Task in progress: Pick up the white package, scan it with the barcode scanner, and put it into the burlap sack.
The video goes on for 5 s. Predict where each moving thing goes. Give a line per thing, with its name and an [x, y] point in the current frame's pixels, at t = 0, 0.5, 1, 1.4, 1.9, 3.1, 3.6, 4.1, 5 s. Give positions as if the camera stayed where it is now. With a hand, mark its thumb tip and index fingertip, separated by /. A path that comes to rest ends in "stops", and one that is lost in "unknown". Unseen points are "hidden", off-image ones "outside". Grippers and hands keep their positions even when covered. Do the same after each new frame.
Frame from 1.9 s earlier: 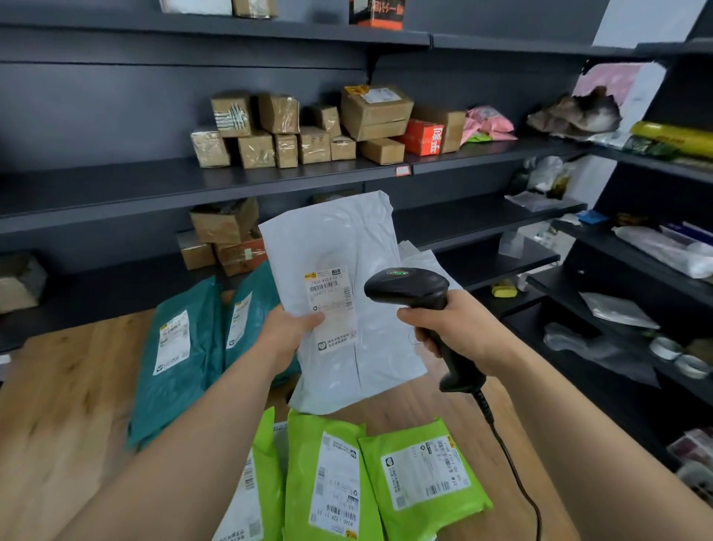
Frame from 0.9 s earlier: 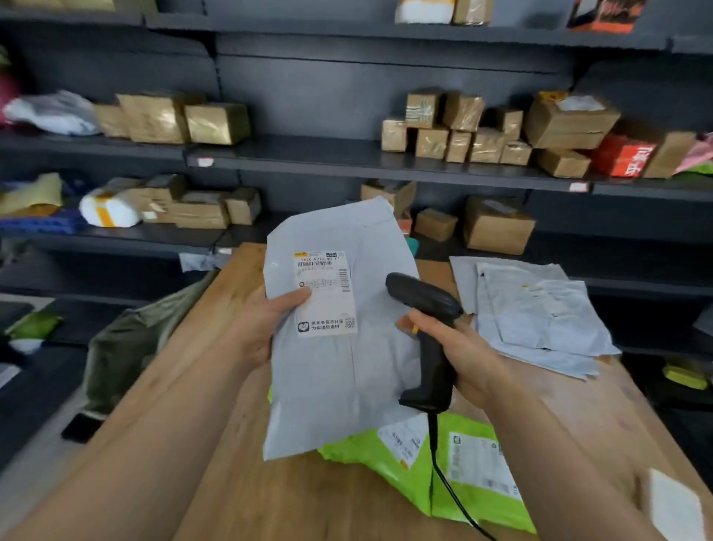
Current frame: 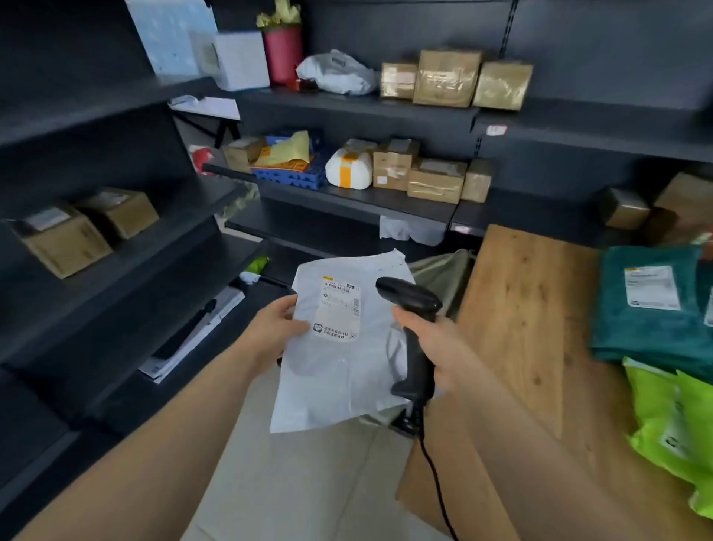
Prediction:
black barcode scanner: [416, 332] [397, 288] [401, 300] [405, 317] [401, 323] outside outside outside outside
white package: [343, 340] [353, 302] [370, 308] [380, 320] [391, 313] [391, 313] hidden hidden hidden
left hand: [308, 330]/[312, 301] [333, 286]/[341, 278] [350, 293]/[357, 296] [350, 307]/[352, 307] [352, 299]/[357, 291] [577, 350]/[592, 346] outside outside outside
right hand: [392, 308]/[394, 322] [385, 273]/[386, 282] [391, 287]/[395, 296] [397, 306]/[401, 313] [391, 312]/[396, 321] [670, 444]/[693, 454] outside outside outside

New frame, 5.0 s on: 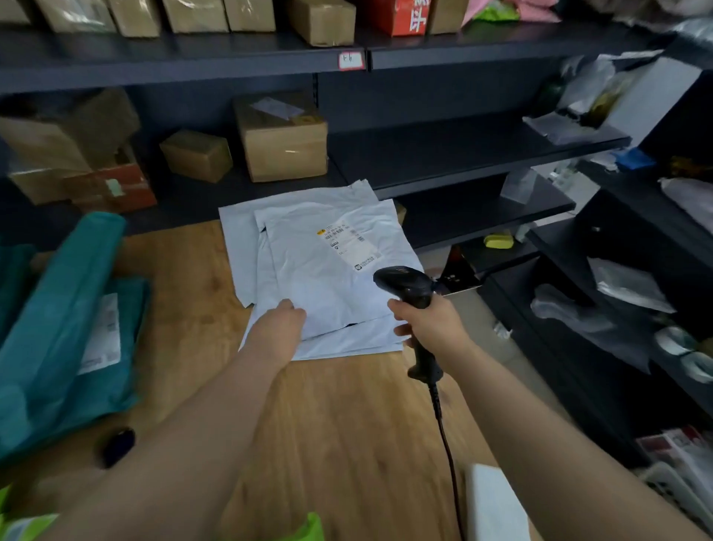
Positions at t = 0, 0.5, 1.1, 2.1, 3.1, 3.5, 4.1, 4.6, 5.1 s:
black barcode scanner: [416, 315] [411, 311] [383, 328] [285, 411] outside outside hidden hidden hidden
white package: [334, 262] [333, 265] [292, 369] [185, 352] [75, 429] outside hidden hidden hidden
left hand: [287, 329]/[295, 323] [305, 319]/[283, 301] [248, 363]/[204, 335] [140, 379]/[144, 350] outside/[2, 435] outside unknown
right hand: [389, 301]/[396, 302] [384, 297]/[393, 298] [359, 322]/[365, 325] [219, 402]/[249, 425] outside outside unknown

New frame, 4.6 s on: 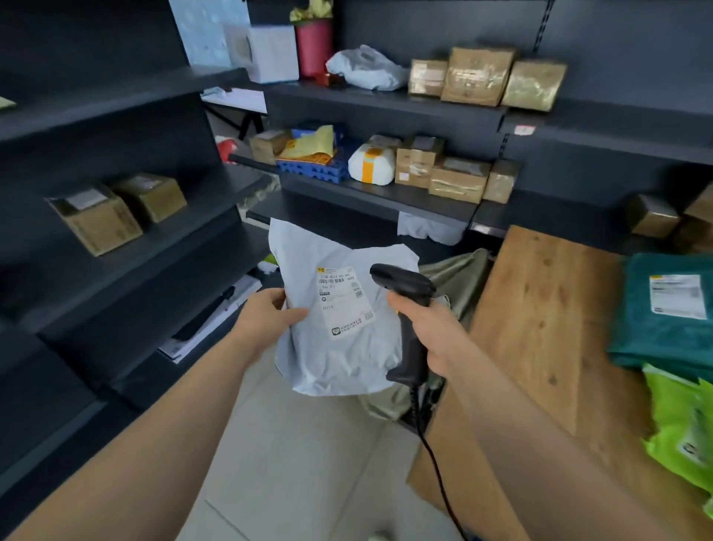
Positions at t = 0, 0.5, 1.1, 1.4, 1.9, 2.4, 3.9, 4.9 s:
black barcode scanner: [411, 318] [395, 263] [418, 296] [418, 314] [421, 313] [418, 295] outside outside
white package: [340, 310] [358, 261] [395, 303] [398, 324] [397, 311] [397, 311] hidden hidden
left hand: [309, 309]/[307, 301] [341, 256]/[341, 249] [379, 296]/[384, 296] [374, 316]/[377, 316] [371, 291]/[371, 286] [363, 280]/[365, 278] outside outside
right hand: [387, 292]/[388, 304] [382, 248]/[383, 257] [409, 287]/[411, 294] [410, 305]/[413, 310] [413, 300]/[418, 310] [409, 285]/[413, 290] outside outside

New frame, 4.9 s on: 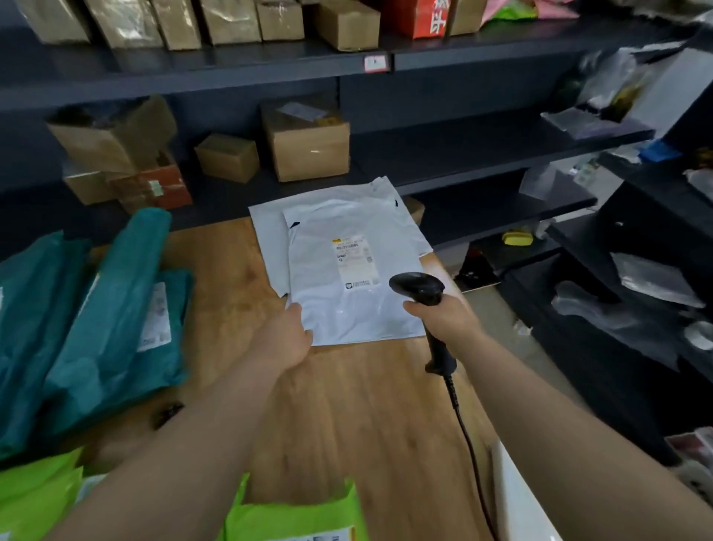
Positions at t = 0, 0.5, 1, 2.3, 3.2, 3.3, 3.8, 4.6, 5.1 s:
black barcode scanner: [430, 315] [428, 319] [412, 340] [227, 496] outside outside hidden outside outside
white package: [351, 268] [351, 307] [344, 331] [82, 426] hidden hidden hidden outside outside
left hand: [307, 328]/[297, 317] [307, 385]/[309, 371] [311, 321]/[293, 321] [71, 411]/[85, 369] outside unknown
right hand: [405, 299]/[414, 307] [402, 307]/[409, 312] [386, 329]/[392, 333] [161, 474]/[179, 508] outside outside unknown

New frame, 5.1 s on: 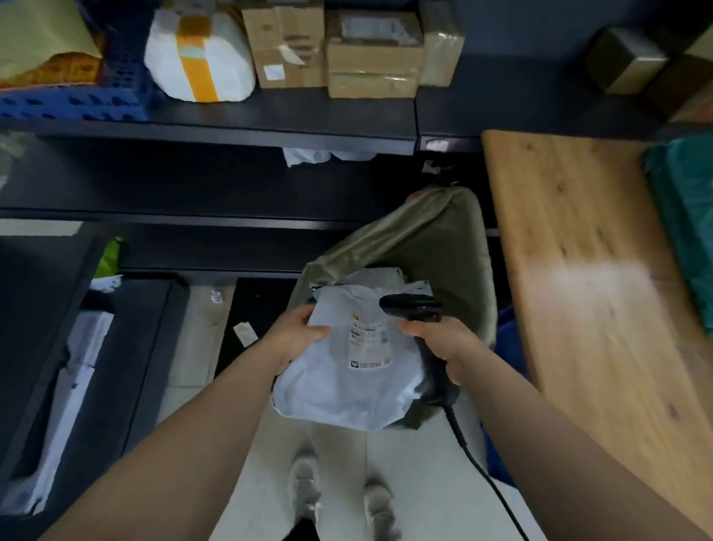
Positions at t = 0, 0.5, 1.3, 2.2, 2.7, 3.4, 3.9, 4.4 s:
black barcode scanner: [424, 340] [404, 321] [403, 316] outside outside outside outside outside
white package: [354, 355] [358, 325] [371, 335] [371, 335] [371, 335] hidden hidden hidden
left hand: [332, 332]/[331, 313] [326, 318]/[321, 308] [310, 320]/[308, 311] [451, 448]/[432, 432] outside outside outside outside
right hand: [394, 324]/[402, 328] [384, 311]/[390, 312] [383, 306]/[392, 311] [567, 529]/[573, 520] outside outside outside outside

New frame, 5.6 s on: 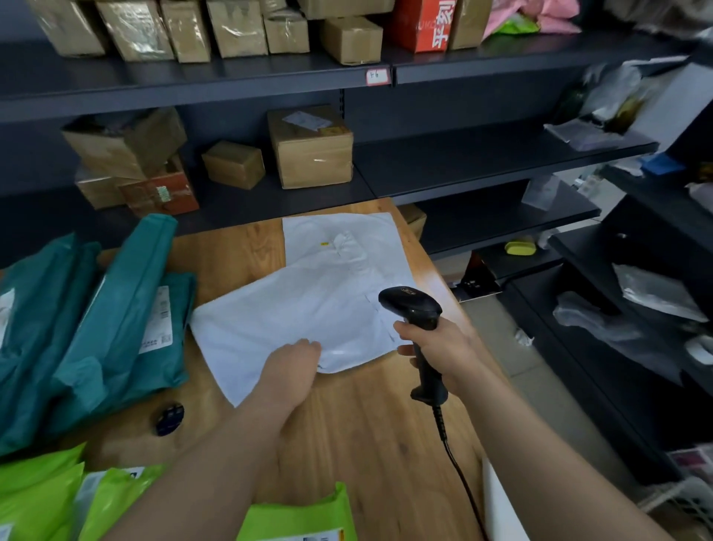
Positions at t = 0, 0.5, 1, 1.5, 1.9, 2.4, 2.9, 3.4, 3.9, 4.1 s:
black barcode scanner: [421, 335] [408, 342] [351, 406] [328, 412] [279, 472] outside [276, 532] outside hidden hidden
white package: [301, 321] [300, 366] [283, 422] [245, 390] [224, 402] [215, 409] [202, 411] outside hidden hidden
left hand: [305, 359]/[310, 349] [228, 389]/[234, 396] [240, 429]/[233, 415] [173, 428]/[179, 397] [127, 463]/[133, 436] [109, 483]/[117, 450] [84, 500]/[93, 459] outside unknown
right hand: [396, 321]/[401, 317] [376, 326]/[382, 317] [324, 398]/[332, 400] [289, 400]/[297, 403] [225, 459]/[242, 465] [207, 520]/[223, 540] [210, 520]/[224, 511] outside unknown

